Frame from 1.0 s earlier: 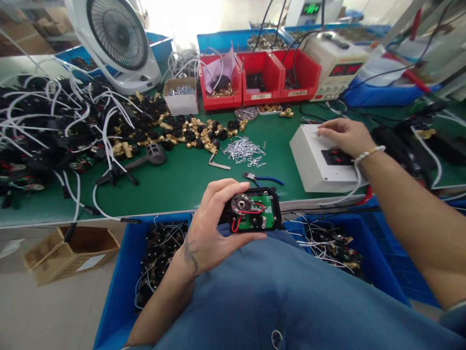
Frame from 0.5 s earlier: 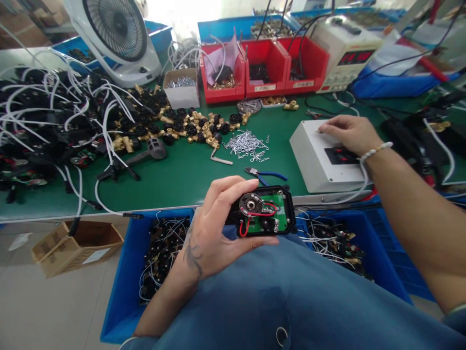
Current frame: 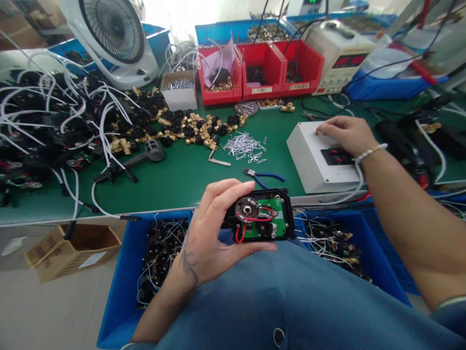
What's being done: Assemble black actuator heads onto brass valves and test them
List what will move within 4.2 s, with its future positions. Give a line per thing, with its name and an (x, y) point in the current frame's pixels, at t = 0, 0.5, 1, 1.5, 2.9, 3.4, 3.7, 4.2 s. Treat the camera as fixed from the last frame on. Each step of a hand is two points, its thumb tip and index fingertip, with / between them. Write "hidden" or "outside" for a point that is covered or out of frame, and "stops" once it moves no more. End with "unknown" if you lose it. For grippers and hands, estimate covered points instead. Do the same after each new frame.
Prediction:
black actuator head with white cable: (261, 216) (239, 194) (232, 202) (225, 180) (220, 187) (220, 183) stops
brass valve with black collar: hidden hidden hidden hidden hidden (204, 167) (230, 194) (242, 223)
left hand: (277, 253)/(254, 183) (248, 215)/(233, 173) (227, 197)/(229, 201) (209, 138)/(208, 136) (227, 129)/(225, 123) (202, 168)/(197, 164) (228, 209)/(229, 185) (249, 251)/(252, 201)
right hand: (317, 124)/(318, 130) (249, 234)/(241, 161) (229, 216)/(221, 188) (227, 186)/(227, 170) (224, 192)/(223, 179) (232, 185)/(231, 171) (233, 193)/(219, 201) (233, 250)/(220, 219)

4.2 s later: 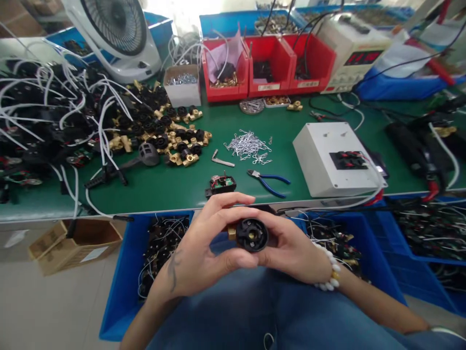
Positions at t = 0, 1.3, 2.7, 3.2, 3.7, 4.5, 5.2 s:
black actuator head with white cable: (222, 186) (222, 186) (241, 213) (246, 217) (205, 183) hidden (230, 187)
brass valve with black collar: (250, 234) (241, 231) hidden hidden (239, 230) (242, 231) (245, 216)
left hand: (258, 267)/(261, 211) (214, 187)/(219, 193) (266, 242)/(224, 182) (270, 251)/(244, 196) (178, 182)/(199, 162) unknown
right hand: (240, 265)/(226, 227) (234, 243)/(225, 216) (251, 237)/(235, 207) (247, 243)/(231, 213) (244, 251)/(232, 207) (249, 237)/(236, 210) (246, 216)/(238, 197)

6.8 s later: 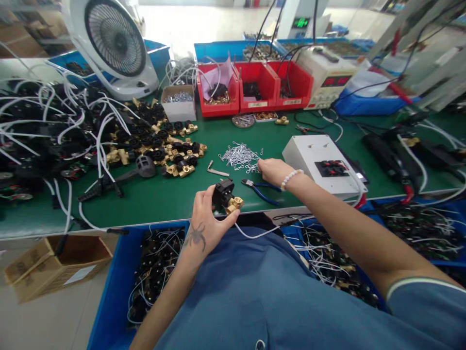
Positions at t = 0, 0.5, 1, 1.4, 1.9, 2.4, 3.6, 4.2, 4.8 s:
black actuator head with white cable: (223, 192) (221, 194) (227, 198) (225, 201) (223, 190) (226, 190) stops
brass valve with black collar: (234, 204) (232, 208) (243, 223) (241, 226) (234, 204) stops
blue-handled cutting pliers: (261, 188) (261, 188) (261, 188) (261, 188) (261, 188) (284, 157) (276, 162) (251, 191) (307, 141)
small metal R-clip pin: hidden (247, 170) (236, 201) (230, 205) (228, 194) (229, 192) (228, 197) stops
left hand: (234, 210)/(218, 185) (236, 212)/(217, 184) (249, 230)/(222, 184) (247, 231)/(221, 185) (237, 211)/(219, 180) stops
right hand: (264, 174)/(257, 173) (250, 168)/(244, 168) (242, 191)/(234, 194) (237, 196)/(230, 202) (250, 184)/(251, 160) (276, 166)/(267, 173) (267, 174)/(263, 167) (264, 178)/(260, 169) (273, 163)/(267, 157)

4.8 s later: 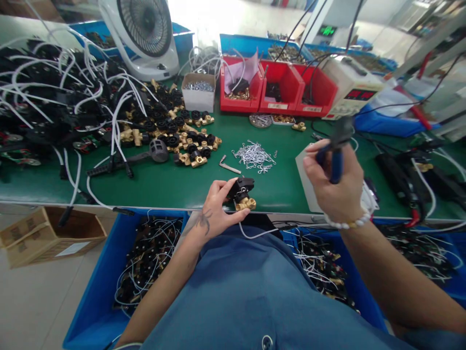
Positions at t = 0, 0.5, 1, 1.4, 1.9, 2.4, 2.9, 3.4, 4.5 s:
blue-handled cutting pliers: (336, 150) (266, 191) (282, 179) (300, 166) (288, 177) (261, 198) (268, 185) (256, 201) (320, 170)
left hand: (246, 210)/(239, 179) (247, 210)/(240, 179) (247, 210)/(240, 179) (247, 210)/(239, 180) (247, 210)/(240, 180) (247, 210)/(240, 179) (247, 209)/(236, 185) (252, 211)/(240, 198) (249, 210)/(239, 199)
right hand: (294, 168)/(288, 160) (284, 179)/(280, 176) (282, 182)/(277, 178) (286, 175)/(279, 171) (286, 180)/(278, 175) (273, 193)/(265, 189) (255, 199)/(248, 185) (248, 213)/(239, 197) (293, 177)/(289, 172)

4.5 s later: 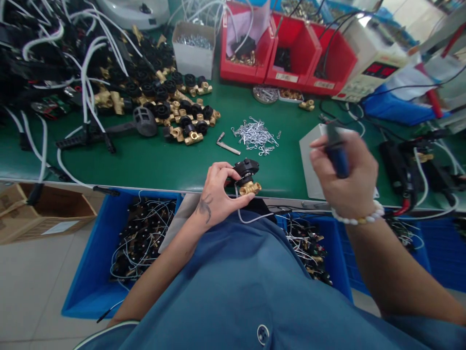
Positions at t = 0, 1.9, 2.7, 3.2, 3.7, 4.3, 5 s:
blue-handled cutting pliers: (337, 151) hidden (273, 183) (288, 176) (326, 160) (298, 166) (269, 187)

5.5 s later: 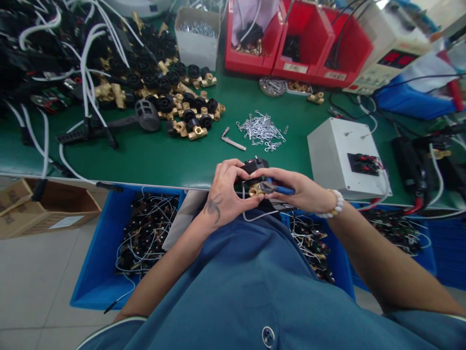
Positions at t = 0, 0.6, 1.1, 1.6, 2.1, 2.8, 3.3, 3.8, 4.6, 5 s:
blue-handled cutting pliers: (277, 188) (371, 144) (298, 172) (287, 175) (341, 159) (327, 161) (274, 186) (271, 189) (277, 182) (285, 178)
right hand: (262, 197)/(247, 178) (310, 159)/(310, 153) (303, 166)/(297, 162) (299, 172)/(292, 169) (311, 164)/(303, 159) (305, 169)/(297, 166) (261, 194)/(249, 171) (260, 193)/(249, 177) (300, 176)/(291, 172) (303, 179)/(295, 174)

